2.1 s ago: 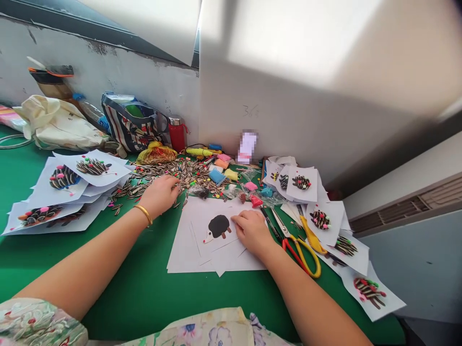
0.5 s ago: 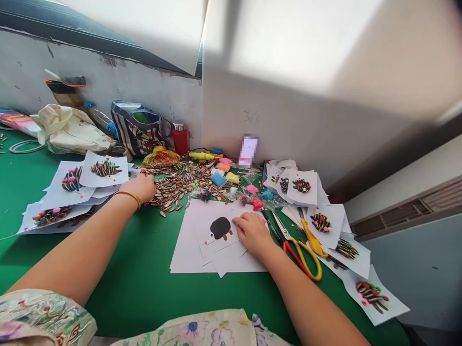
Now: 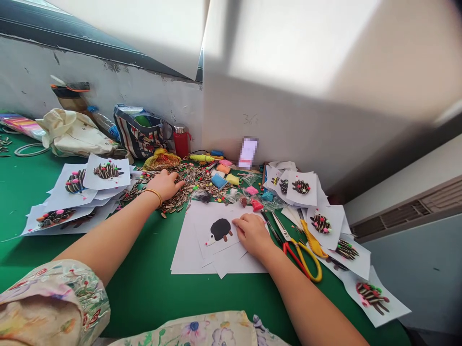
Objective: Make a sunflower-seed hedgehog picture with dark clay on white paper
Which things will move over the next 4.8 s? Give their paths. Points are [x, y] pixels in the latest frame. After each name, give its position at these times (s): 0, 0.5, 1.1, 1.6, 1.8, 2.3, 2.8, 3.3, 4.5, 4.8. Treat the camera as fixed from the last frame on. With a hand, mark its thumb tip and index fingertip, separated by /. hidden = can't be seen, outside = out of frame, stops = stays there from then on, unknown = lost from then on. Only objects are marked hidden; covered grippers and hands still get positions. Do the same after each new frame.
handful of sunflower seeds: [174, 181] [167, 180] [157, 179] [179, 194] [193, 205] [192, 206] [194, 208] [194, 207] [188, 203] [187, 202]
right hand: [239, 227]/[232, 223] [238, 226]/[232, 223] [240, 225]/[233, 222] [241, 224]/[234, 216] [240, 223]/[232, 212] [241, 223]/[235, 220] [236, 250]/[232, 227] [231, 250]/[233, 245] [197, 199]/[192, 199] [200, 196]/[194, 194]

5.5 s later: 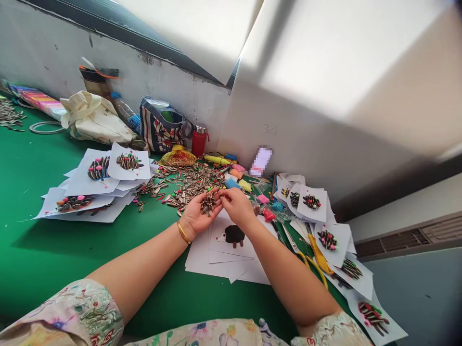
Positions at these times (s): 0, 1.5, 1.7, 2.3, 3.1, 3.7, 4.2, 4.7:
handful of sunflower seeds: [209, 204] [212, 205] [211, 206] [211, 206] [212, 209] [214, 211] stops
single striped sunflower seed: hidden hidden hidden hidden hidden [238, 223] [231, 233] [231, 233]
left hand: [208, 193]/[215, 188] [211, 195]/[220, 191] [212, 195]/[220, 191] [211, 195]/[219, 189] [214, 198]/[217, 197] [216, 201]/[222, 197] stops
right hand: [223, 197]/[218, 197] [227, 196]/[226, 201] [230, 188]/[229, 194] [228, 194]/[227, 195] [220, 202]/[218, 202] [241, 224]/[240, 224] [235, 234]/[231, 235] [235, 233]/[231, 235]

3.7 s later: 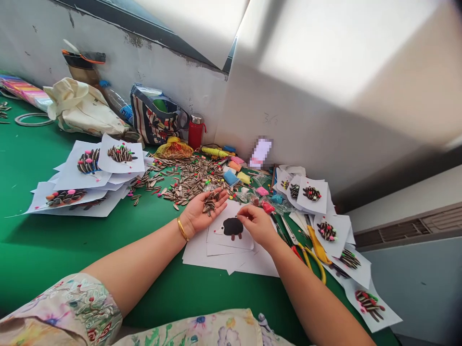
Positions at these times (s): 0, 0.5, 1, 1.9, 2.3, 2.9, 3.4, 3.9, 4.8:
single striped sunflower seed: [235, 216] [229, 226] [229, 226] [229, 225] hidden hidden hidden hidden [228, 227]
right hand: [239, 217]/[238, 217] [233, 227]/[229, 228] [232, 226]/[229, 228] [233, 226]/[229, 224] [222, 211]/[218, 211] [218, 200]/[214, 202] [214, 213]/[213, 211] [211, 215]/[213, 216] [243, 221]/[233, 214]

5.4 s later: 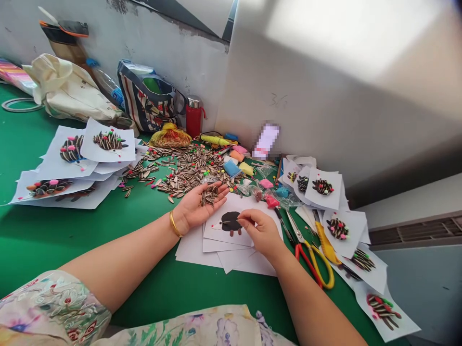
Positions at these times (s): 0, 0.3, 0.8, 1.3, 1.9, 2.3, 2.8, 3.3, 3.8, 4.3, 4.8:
single striped sunflower seed: [237, 219] [230, 225] [226, 226] [226, 226] [226, 225] [225, 225] hidden hidden hidden hidden hidden
single striped sunflower seed: hidden hidden hidden hidden hidden hidden [217, 204] [223, 202] [226, 217] stops
right hand: [241, 221]/[238, 224] [237, 228]/[231, 227] [231, 225]/[227, 228] [231, 224]/[228, 227] [232, 224]/[229, 228] [232, 224]/[227, 225] [222, 207]/[220, 208] [229, 203]/[228, 206] [233, 218]/[227, 215] [232, 219]/[225, 221] [231, 219]/[223, 222]

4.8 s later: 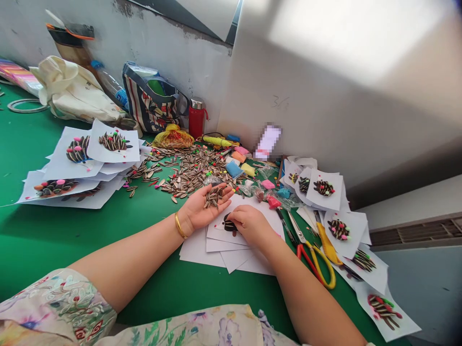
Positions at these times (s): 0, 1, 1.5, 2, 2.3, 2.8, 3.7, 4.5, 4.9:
single striped sunflower seed: hidden hidden [223, 199] [233, 213] [230, 217] [229, 218] [228, 217] hidden hidden
right hand: [233, 219]/[226, 222] [235, 208]/[227, 205] [227, 201]/[223, 201] [238, 214]/[231, 214] [236, 216]/[229, 219] [234, 216]/[227, 220] [232, 209]/[226, 209] [208, 202]/[205, 200] [223, 183]/[216, 183]

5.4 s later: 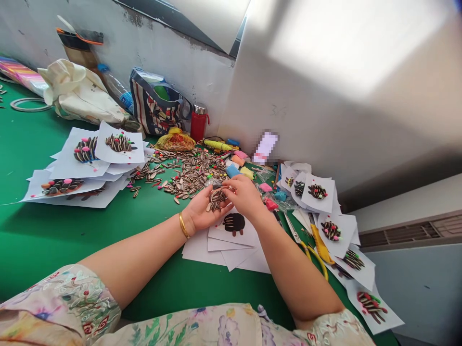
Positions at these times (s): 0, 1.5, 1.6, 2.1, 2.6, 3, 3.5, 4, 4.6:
single striped sunflower seed: [222, 187] [230, 216] stops
left hand: [213, 185]/[226, 187] [211, 186]/[225, 186] [211, 186]/[225, 186] [211, 186]/[225, 186] [214, 186]/[230, 188] [218, 188]/[234, 190] [218, 188]/[234, 191] [219, 188]/[230, 195] [211, 185]/[229, 188]
right hand: [225, 188]/[222, 186] [235, 216]/[228, 218] [235, 216]/[227, 218] [235, 216]/[226, 218] [237, 204]/[231, 198] [235, 202]/[231, 201] [239, 201]/[234, 198] [224, 202]/[220, 195] [242, 203]/[237, 202]

